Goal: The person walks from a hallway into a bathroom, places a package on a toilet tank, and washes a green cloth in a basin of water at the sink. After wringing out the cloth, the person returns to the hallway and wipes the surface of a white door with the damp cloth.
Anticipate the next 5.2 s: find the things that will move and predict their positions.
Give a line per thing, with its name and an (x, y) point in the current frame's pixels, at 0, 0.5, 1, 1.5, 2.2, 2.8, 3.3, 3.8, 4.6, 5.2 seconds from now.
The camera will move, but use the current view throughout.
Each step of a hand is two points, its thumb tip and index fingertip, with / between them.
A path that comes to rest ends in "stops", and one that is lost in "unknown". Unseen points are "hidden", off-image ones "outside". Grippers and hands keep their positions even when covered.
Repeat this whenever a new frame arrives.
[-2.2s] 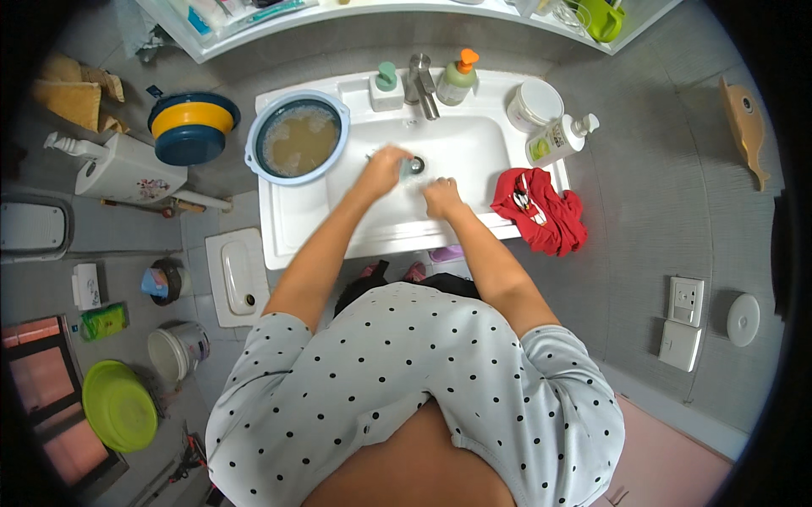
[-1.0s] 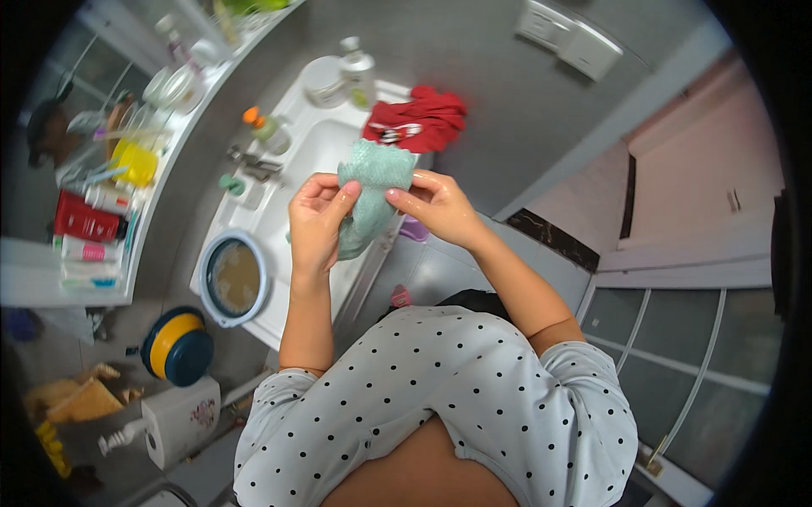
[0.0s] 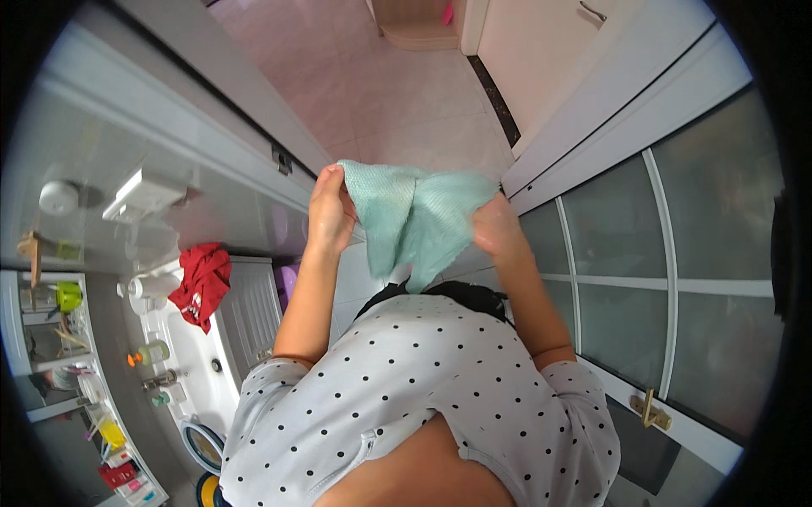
green cloth: (414, 218) (422, 83) (413, 55) (313, 57) (205, 76) (144, 154) (113, 186) (98, 210) (99, 221) (112, 227)
white door with metal handle: hidden hidden (133, 133) (133, 133) (133, 133) (133, 133) (133, 133) (133, 133) (101, 125) (105, 136)
left hand: (341, 171)/(356, 166) (362, 77)/(362, 61) (336, 85)/(316, 81) (168, 93)/(154, 114) (208, 135)/(218, 140) (139, 177)/(141, 177) (109, 206)/(111, 216) (96, 233)/(97, 235) (95, 228)/(99, 222) (107, 236)/(113, 234)
right hand: (450, 207)/(447, 188) (485, 50)/(461, 64) (411, 34)/(408, 43) (308, 42)/(307, 53) (196, 74)/(196, 85) (142, 133)/(144, 136) (110, 166)/(112, 169) (95, 192)/(94, 196) (72, 190)/(71, 186) (76, 190)/(79, 185)

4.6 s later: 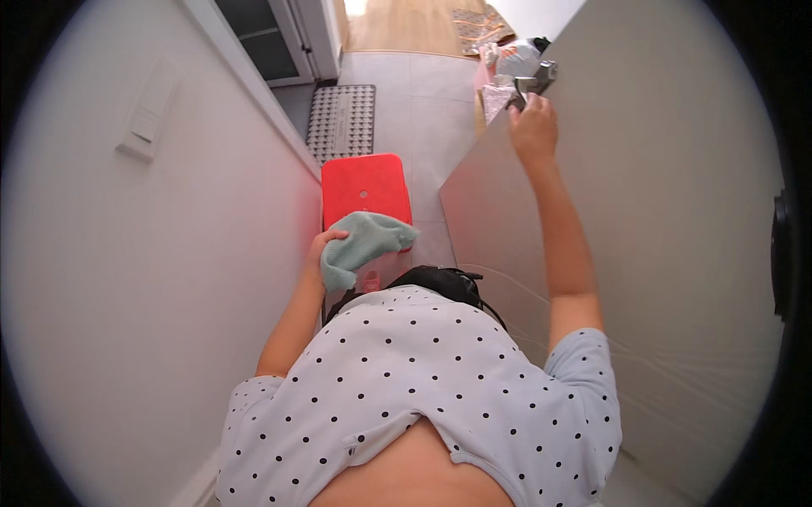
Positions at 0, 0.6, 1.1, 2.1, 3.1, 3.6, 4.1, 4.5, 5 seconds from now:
green cloth: (360, 243) (335, 292) (328, 253) (372, 191) (410, 126) (419, 111) (412, 112) (328, 133) (279, 100)
red plastic stool: (365, 193) (365, 193) (365, 193) (389, 179) (420, 121) (437, 108) (431, 104) stops
white door with metal handle: (628, 228) (604, 195) (601, 206) (588, 253) (588, 267) (550, 290) (559, 284) (584, 260) (592, 250)
left hand: (344, 232)/(363, 233) (313, 283)/(323, 280) (325, 234)/(311, 230) (397, 188)/(389, 182) (432, 124)/(424, 119) (442, 112)/(437, 109) (422, 114)/(420, 114) (319, 119)/(320, 123) (259, 92)/(272, 92)
right hand: (517, 102)/(531, 98) (517, 94)/(530, 102) (519, 95)/(530, 104) (543, 125)/(551, 127) (537, 127)/(547, 137) (546, 156)/(563, 168) (546, 144)/(558, 157) (541, 131)/(549, 146) (548, 139)/(554, 151)

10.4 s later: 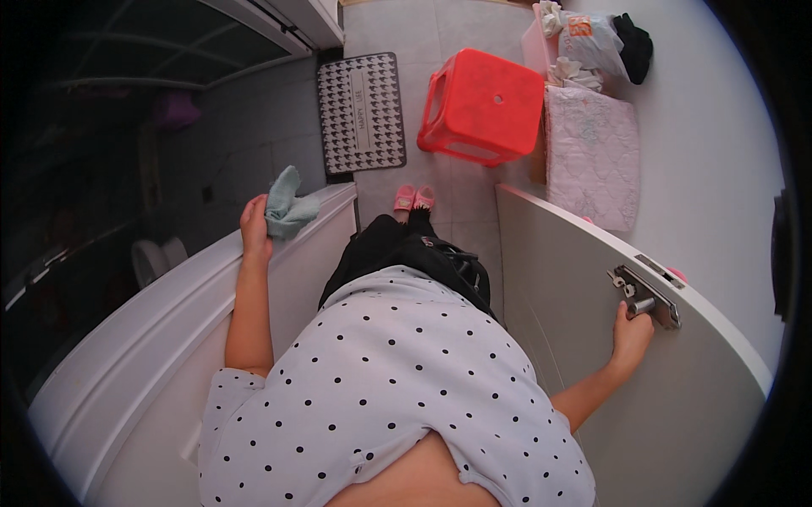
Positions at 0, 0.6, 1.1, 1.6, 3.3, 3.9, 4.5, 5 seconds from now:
green cloth: (288, 207) (318, 196) (495, 157) (522, 258) (503, 223) (473, 259) (468, 319) (465, 327)
red plastic stool: (483, 108) (483, 108) (483, 108) (483, 108) (508, 109) (503, 115) (523, 218) (553, 282)
white door with metal handle: (615, 336) (613, 364) (612, 381) (493, 430) (490, 396) stops
left hand: (262, 196)/(266, 192) (303, 174)/(306, 174) (505, 148)/(510, 143) (524, 286)/(542, 293) (474, 142)/(474, 143) (478, 140)/(480, 142) (488, 234)/(490, 236) (501, 288)/(507, 291)
right hand: (624, 302)/(626, 320) (619, 298)/(619, 312) (606, 316)/(612, 321) (521, 370)/(537, 375) (499, 242)/(503, 230) (469, 283)/(469, 277) (463, 336)/(462, 332) (460, 339)/(459, 335)

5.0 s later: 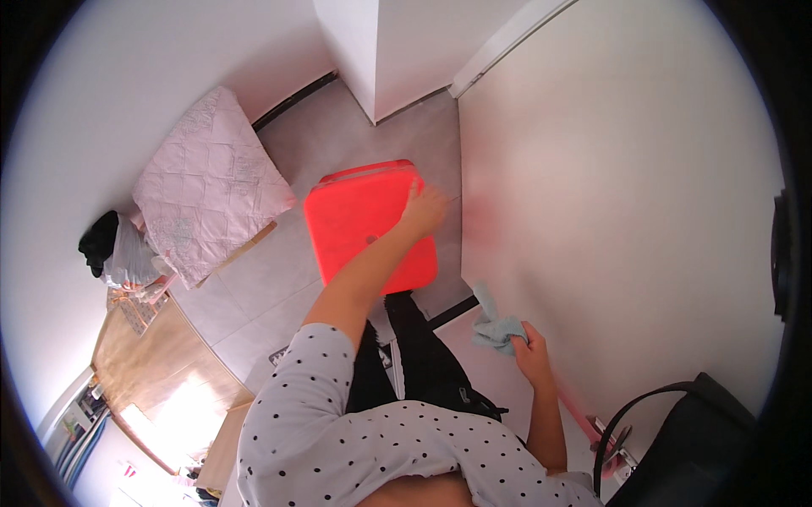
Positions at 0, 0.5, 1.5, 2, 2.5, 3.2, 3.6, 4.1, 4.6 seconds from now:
green cloth: (496, 326) (445, 338) (572, 381) (576, 383) (577, 381) (571, 441) (570, 435) (570, 435) (572, 425)
red plastic stool: (370, 228) (377, 230) (359, 172) stops
white door with metal handle: (615, 215) (615, 215) (724, 235) hidden (729, 243) (588, 219) stops
left hand: (433, 217)/(433, 202) (339, 215)/(331, 185) (317, 196)/(312, 197) (309, 5)/outside unknown
right hand: (514, 335)/(509, 332) (462, 353)/(460, 344) (609, 402)/(614, 387) (623, 408)/(624, 401) (609, 422)/(615, 406) (613, 466)/(617, 442) (613, 460)/(616, 437) (614, 458)/(618, 435) (612, 449)/(618, 430)

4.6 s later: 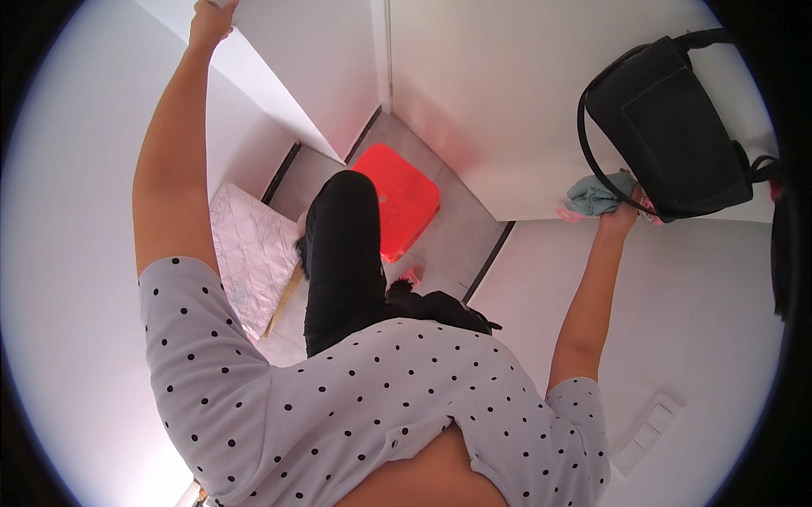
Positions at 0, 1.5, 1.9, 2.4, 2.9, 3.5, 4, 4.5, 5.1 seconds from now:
green cloth: (598, 193) (605, 223) (592, 213) (590, 198) (580, 199) (572, 94) outside hidden hidden
left hand: (236, 3)/(213, 16) (333, 17)/(339, 12) (339, 31)/(343, 30) (339, 39)/(343, 36) (362, 5)/outside unknown
right hand: (637, 183)/(628, 171) (656, 233)/(641, 222) (649, 222)/(634, 215) (624, 182)/(614, 188) (556, 145)/(556, 163) (532, 198)/(532, 219) outside unknown

